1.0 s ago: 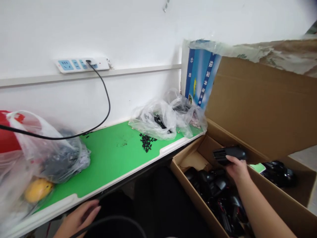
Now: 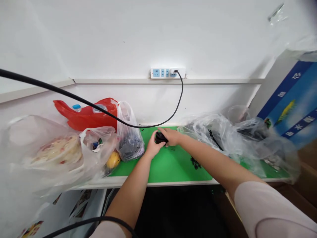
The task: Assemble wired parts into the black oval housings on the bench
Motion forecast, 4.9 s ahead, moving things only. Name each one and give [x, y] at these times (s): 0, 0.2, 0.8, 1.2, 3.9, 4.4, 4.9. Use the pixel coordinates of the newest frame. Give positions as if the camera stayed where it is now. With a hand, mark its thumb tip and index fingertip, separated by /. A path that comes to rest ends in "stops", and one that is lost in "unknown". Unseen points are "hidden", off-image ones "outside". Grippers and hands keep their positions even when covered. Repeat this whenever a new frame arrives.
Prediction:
black oval housing: [159, 138] [160, 139] [167, 139] [164, 137] stops
black oval housing: [163, 136] [165, 135] [177, 126] [180, 119] [171, 136] stops
left hand: [166, 143]/[158, 131] [164, 141]/[160, 136] [167, 144]/[162, 143] [165, 143]/[161, 143] [160, 140]/[158, 138] [161, 140]/[159, 138] [166, 142]/[158, 135]
right hand: [167, 146]/[158, 129] [170, 141]/[161, 129] [170, 129]/[178, 121] [176, 118]/[184, 115] unknown

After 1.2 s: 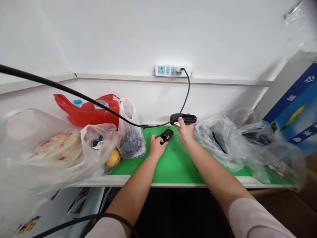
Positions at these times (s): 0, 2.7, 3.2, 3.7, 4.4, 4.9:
black oval housing: [166, 136] [162, 132] [162, 132] [163, 133] [151, 125] [151, 125]
black oval housing: [183, 119] [172, 136] [172, 136] [172, 136] [165, 131] [160, 130]
black oval housing: hidden hidden outside outside [183, 157] [163, 152]
black oval housing: hidden hidden outside outside [178, 149] [174, 147]
left hand: [166, 143]/[162, 143] [162, 139]/[159, 137] [162, 140]/[160, 138] [167, 142]/[159, 134] [165, 143]/[166, 139] [159, 135]/[159, 134]

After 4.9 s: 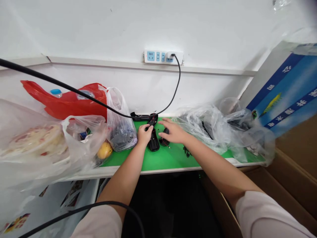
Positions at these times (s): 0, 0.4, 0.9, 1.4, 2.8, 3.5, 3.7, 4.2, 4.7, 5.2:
black oval housing: [165, 137] [166, 138] [175, 132] [165, 114] [163, 118] [162, 121] [163, 121] [163, 121] [162, 119] [164, 124]
left hand: [150, 126]/[150, 126] [151, 128]/[150, 127] [150, 128]/[149, 127] [170, 117]/[168, 111] [163, 117]/[167, 118] [165, 118]/[166, 118] [167, 118]/[166, 118] [167, 118]/[167, 121] [165, 117]/[165, 119] [169, 121]/[167, 120]
right hand: [161, 135]/[159, 123] [175, 140]/[162, 131] [177, 140]/[176, 124] [166, 124]/[167, 113] [170, 129]/[167, 126] [180, 119]/[178, 116] [178, 121]/[176, 119] [165, 138]/[163, 136] [165, 141]/[163, 134] [180, 130]/[182, 133]

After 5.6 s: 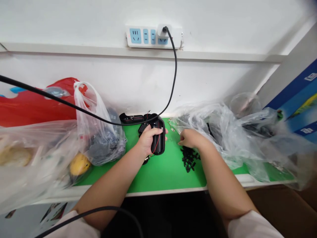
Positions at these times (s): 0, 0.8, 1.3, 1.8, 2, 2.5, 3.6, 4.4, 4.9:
small black plastic part: hidden hidden [169, 134] [175, 127] [174, 126] [172, 124] [167, 133] [164, 132] hidden
left hand: [163, 130]/[161, 125] [163, 131]/[163, 127] [163, 130]/[162, 127] [164, 130]/[163, 127] [164, 130]/[162, 126] [164, 129]/[161, 125] [165, 131]/[160, 125] [165, 132]/[161, 127] [163, 133]/[157, 120]
right hand: [181, 144]/[182, 143] [175, 144]/[176, 144] [168, 136]/[170, 139] [176, 127]/[172, 124] [177, 127]/[174, 125] [175, 124]/[170, 125] [169, 132]/[168, 133] [165, 132]/[166, 139] [164, 137]/[161, 139]

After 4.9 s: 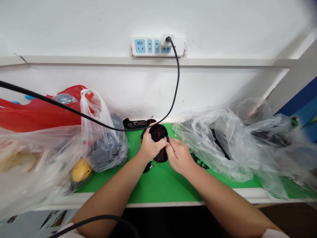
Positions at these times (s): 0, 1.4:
black oval housing: [159, 141] [175, 146]
left hand: [166, 140]/[160, 126] [184, 159]/[184, 145]
right hand: [168, 144]/[164, 146] [178, 132]/[171, 128]

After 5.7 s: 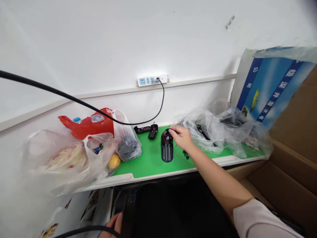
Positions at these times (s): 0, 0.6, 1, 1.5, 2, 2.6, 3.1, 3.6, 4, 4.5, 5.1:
black oval housing: [167, 146] [169, 133] [164, 133] [160, 131] [160, 131] [162, 132] [164, 132] stops
left hand: [124, 206]/[124, 209] [171, 130]/[167, 125] [167, 133]/[163, 126] [164, 129]/[157, 125] [165, 129]/[157, 123] [165, 130]/[159, 124] [168, 131]/[162, 125] [169, 132]/[163, 125] [167, 135]/[164, 125] [171, 134]/[165, 126] [171, 134]/[166, 126]
right hand: [170, 131]/[168, 131] [170, 121]/[169, 121] [168, 130]/[166, 127] [168, 131]/[168, 126] [168, 130]/[166, 129] [168, 130]/[167, 129] [170, 128]/[169, 127] [170, 127]/[169, 128] [169, 131]/[168, 132] stops

